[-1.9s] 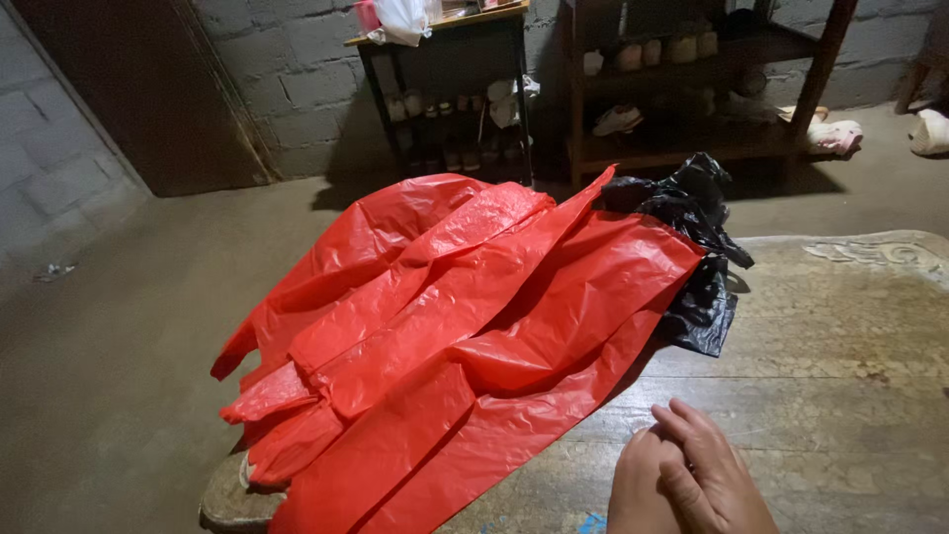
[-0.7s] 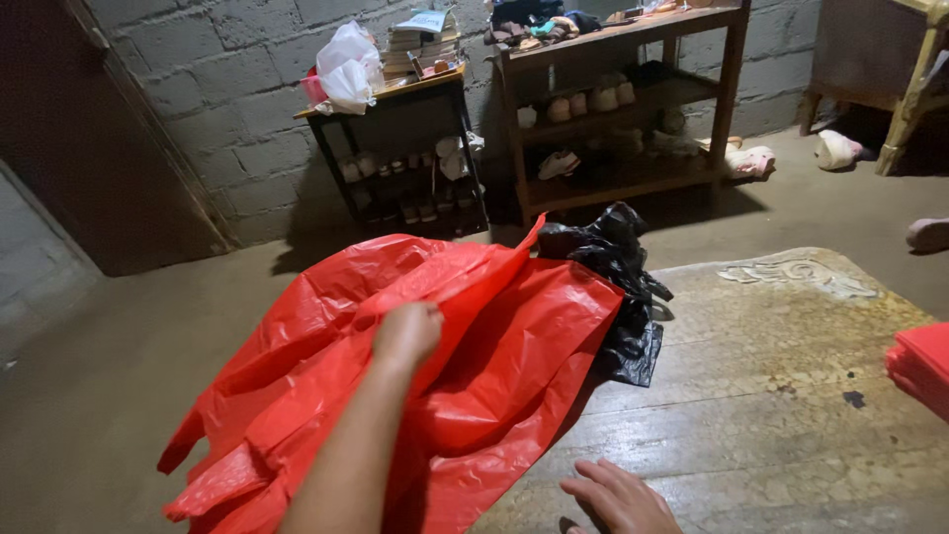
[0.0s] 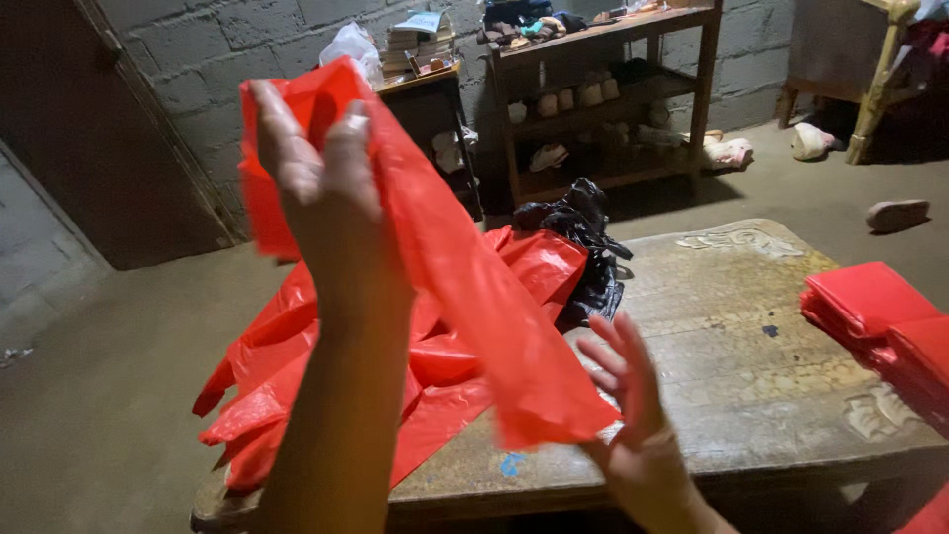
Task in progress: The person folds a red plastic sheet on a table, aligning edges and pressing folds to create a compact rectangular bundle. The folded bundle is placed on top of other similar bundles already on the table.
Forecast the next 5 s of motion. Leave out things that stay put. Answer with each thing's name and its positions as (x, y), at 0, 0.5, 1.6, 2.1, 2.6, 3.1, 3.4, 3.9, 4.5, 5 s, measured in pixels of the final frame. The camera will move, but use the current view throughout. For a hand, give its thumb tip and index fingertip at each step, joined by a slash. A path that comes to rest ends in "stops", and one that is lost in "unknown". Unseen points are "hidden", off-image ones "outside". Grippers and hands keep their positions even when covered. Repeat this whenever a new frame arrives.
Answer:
red plastic bag: (415, 208) (591, 329) (537, 378) (541, 378) (531, 383) (494, 186) (577, 274) (529, 346) (508, 355) (518, 357)
left hand: (352, 123)/(258, 86) (502, 279)/(474, 241) (329, 479)/(322, 469) (337, 481)/(327, 461) (304, 445)/(302, 434) (293, 266)/(296, 251) (318, 371)/(313, 358) (377, 456)/(361, 415) (377, 460)/(365, 425) (377, 462)/(366, 423)
right hand: (570, 435)/(615, 341) (708, 380)/(704, 371) unknown

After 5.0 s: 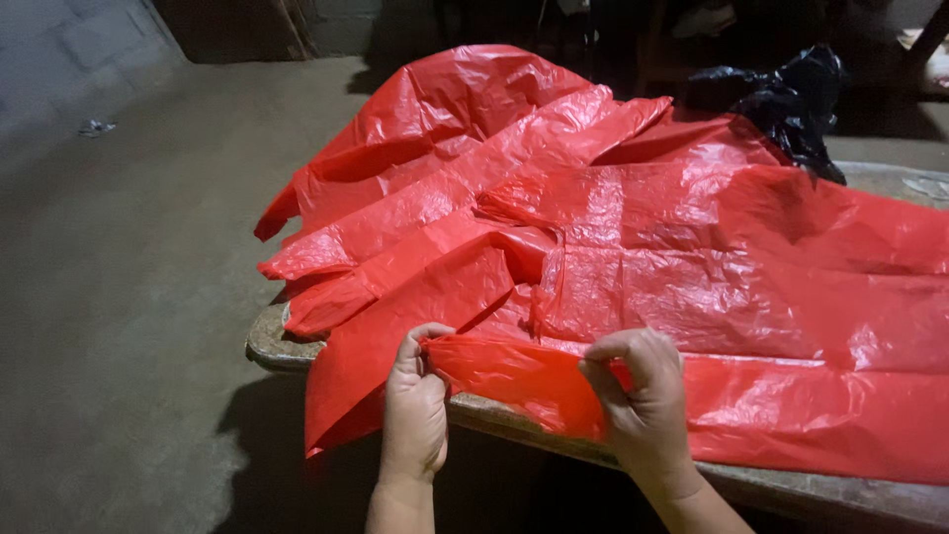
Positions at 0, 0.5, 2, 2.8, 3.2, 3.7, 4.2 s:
red plastic bag: (727, 311) (815, 323) (716, 316) (706, 316) (713, 318) (719, 319) (732, 325)
left hand: (451, 373)/(446, 323) (344, 356)/(414, 313) (439, 409)/(421, 347) (469, 382)/(433, 356) (485, 377)/(462, 350) (459, 368)/(452, 377) (464, 387)/(446, 359)
right hand: (586, 363)/(596, 362) (600, 386)/(622, 359) (875, 401)/(874, 374) (510, 372)/(513, 359) (490, 353)/(493, 340) (497, 345)/(500, 352) (501, 322)/(501, 328)

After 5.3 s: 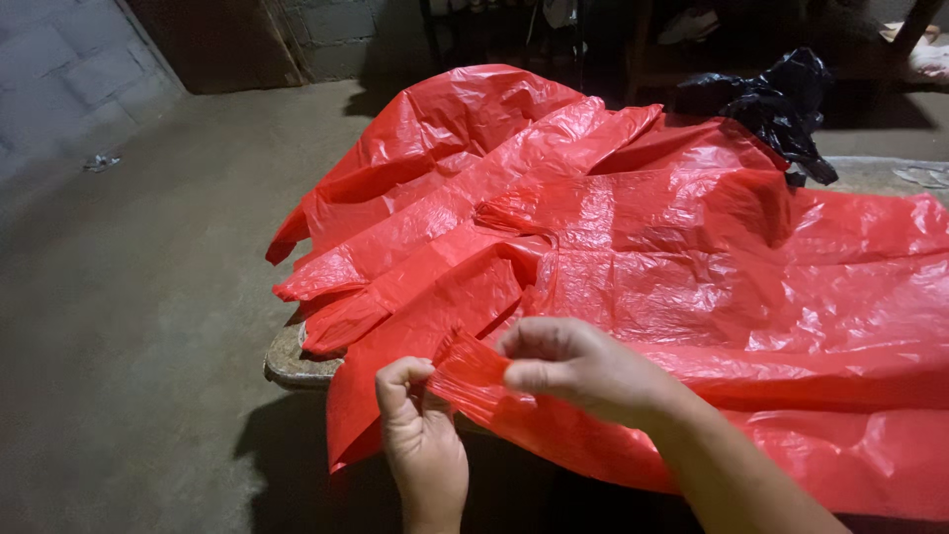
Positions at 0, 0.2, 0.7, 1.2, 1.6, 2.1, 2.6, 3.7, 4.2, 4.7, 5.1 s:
red plastic bag: (727, 319) (729, 330) (712, 314) (736, 340) (681, 349) (689, 324) (753, 304) hidden (755, 342) (756, 334) (740, 336)
left hand: (442, 381)/(431, 372) (419, 375)/(409, 371) (422, 385)/(391, 370) (371, 387)/(348, 377) (372, 325)/(360, 312) unknown
right hand: (510, 374)/(500, 368) (512, 355)/(513, 366) (641, 358)/(632, 329) (709, 426)/(698, 356) outside outside outside unknown

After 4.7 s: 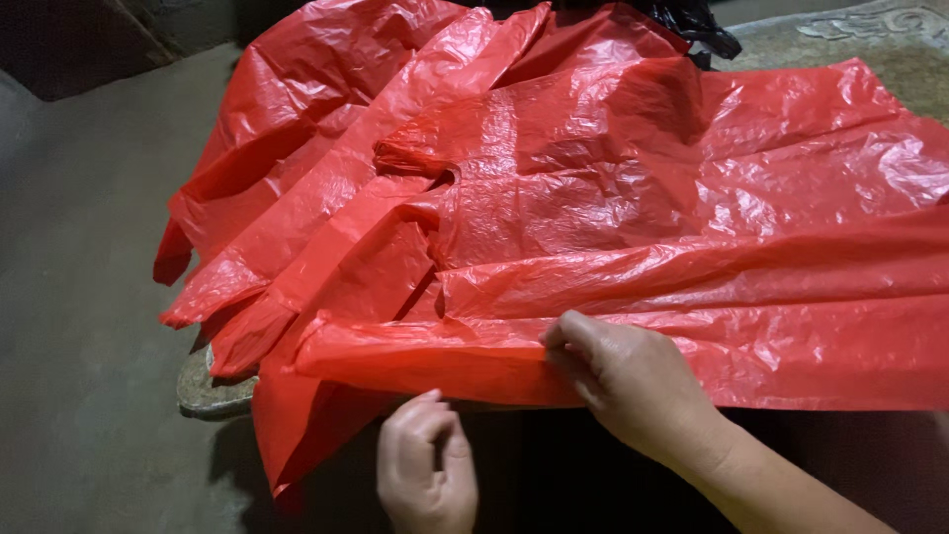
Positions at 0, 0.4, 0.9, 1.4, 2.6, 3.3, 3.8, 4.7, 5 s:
left hand: (455, 417)/(449, 414) (494, 401)/(491, 417) (492, 375)/(473, 366) (375, 402)/(373, 411) (333, 347)/(331, 348) (300, 355)/(296, 342) (316, 336)/(311, 352) (292, 362)/(302, 389) (247, 378)/(248, 395)
right hand: (555, 360)/(563, 350) (565, 387)/(555, 369) (589, 376)/(573, 312) (600, 389)/(576, 312) (599, 396)/(578, 311) (606, 395)/(583, 312) (609, 397)/(585, 313) (606, 396)/(582, 314) (599, 401)/(578, 317)

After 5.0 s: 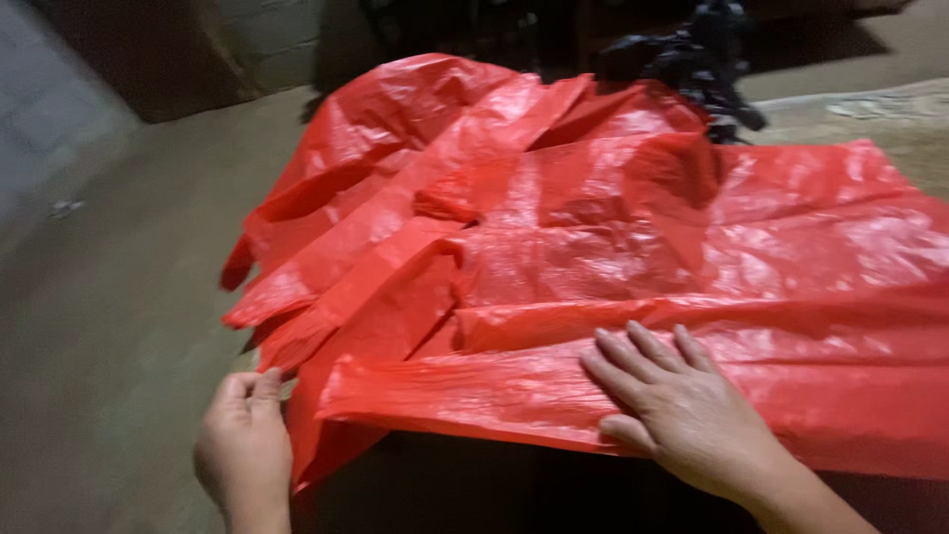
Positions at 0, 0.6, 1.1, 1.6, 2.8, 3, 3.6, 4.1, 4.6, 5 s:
red plastic bag: (667, 297) (634, 286) (669, 301) (656, 290) (642, 243) (647, 238) (673, 246) (671, 243) (661, 246) (656, 249)
left hand: (287, 369)/(286, 385) (624, 419)/(622, 345) (486, 228)/(446, 210) (489, 229)/(474, 229) (701, 413)/(698, 331) (699, 410)/(693, 332) (701, 386)/(674, 314) (332, 374)/(314, 348) (328, 307)/(323, 323) (309, 320)/(299, 328)
right hand: (595, 421)/(581, 342) (907, 418)/(913, 341) outside (938, 171)/(932, 156) (914, 379)/(936, 311) (922, 372)/outside (761, 379)/(776, 302) (774, 383)/(792, 306) (767, 383)/(784, 309) (767, 386)/(770, 306)

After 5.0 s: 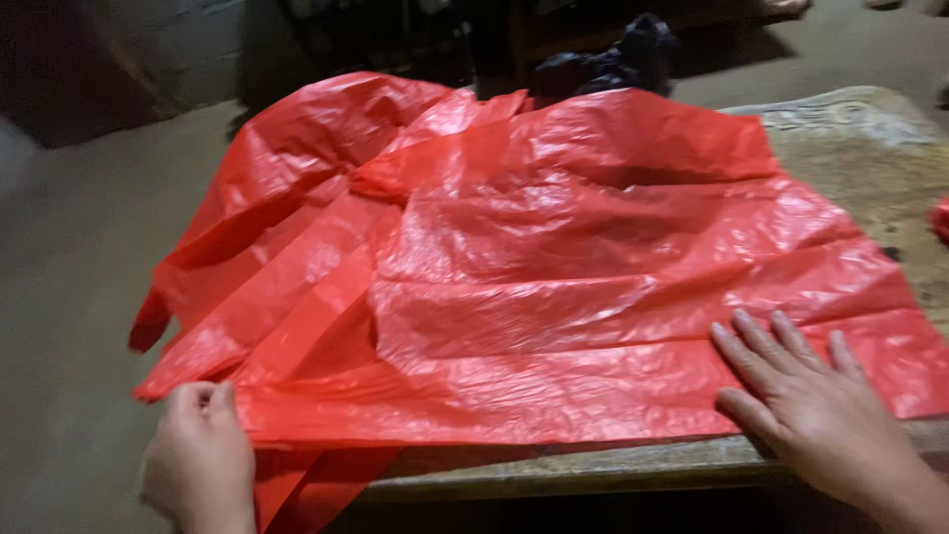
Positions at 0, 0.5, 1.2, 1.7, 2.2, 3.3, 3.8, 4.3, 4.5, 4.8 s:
red plastic bag: (608, 274) (582, 275) (584, 293) (587, 300) (579, 293) (597, 303) (613, 315) (613, 327) (632, 311) (618, 311)
left hand: (234, 381)/(223, 392) (642, 428)/(633, 354) (592, 468)/(595, 393) (674, 446)/(657, 358) (714, 503)/(713, 381) (712, 497)/(705, 366) (576, 404)/(550, 332) (648, 409)/(600, 329) (669, 424)/(625, 338) (663, 431)/(629, 339)
right hand: (724, 403)/(718, 322) (759, 410)/(763, 342) (905, 462)/(885, 369) (835, 373)/(810, 298) (828, 309)/(834, 250) (793, 337)/(816, 275) (741, 376)/(752, 305) (764, 381)/(759, 310) (687, 385)/(679, 322) (728, 345)/(711, 293)

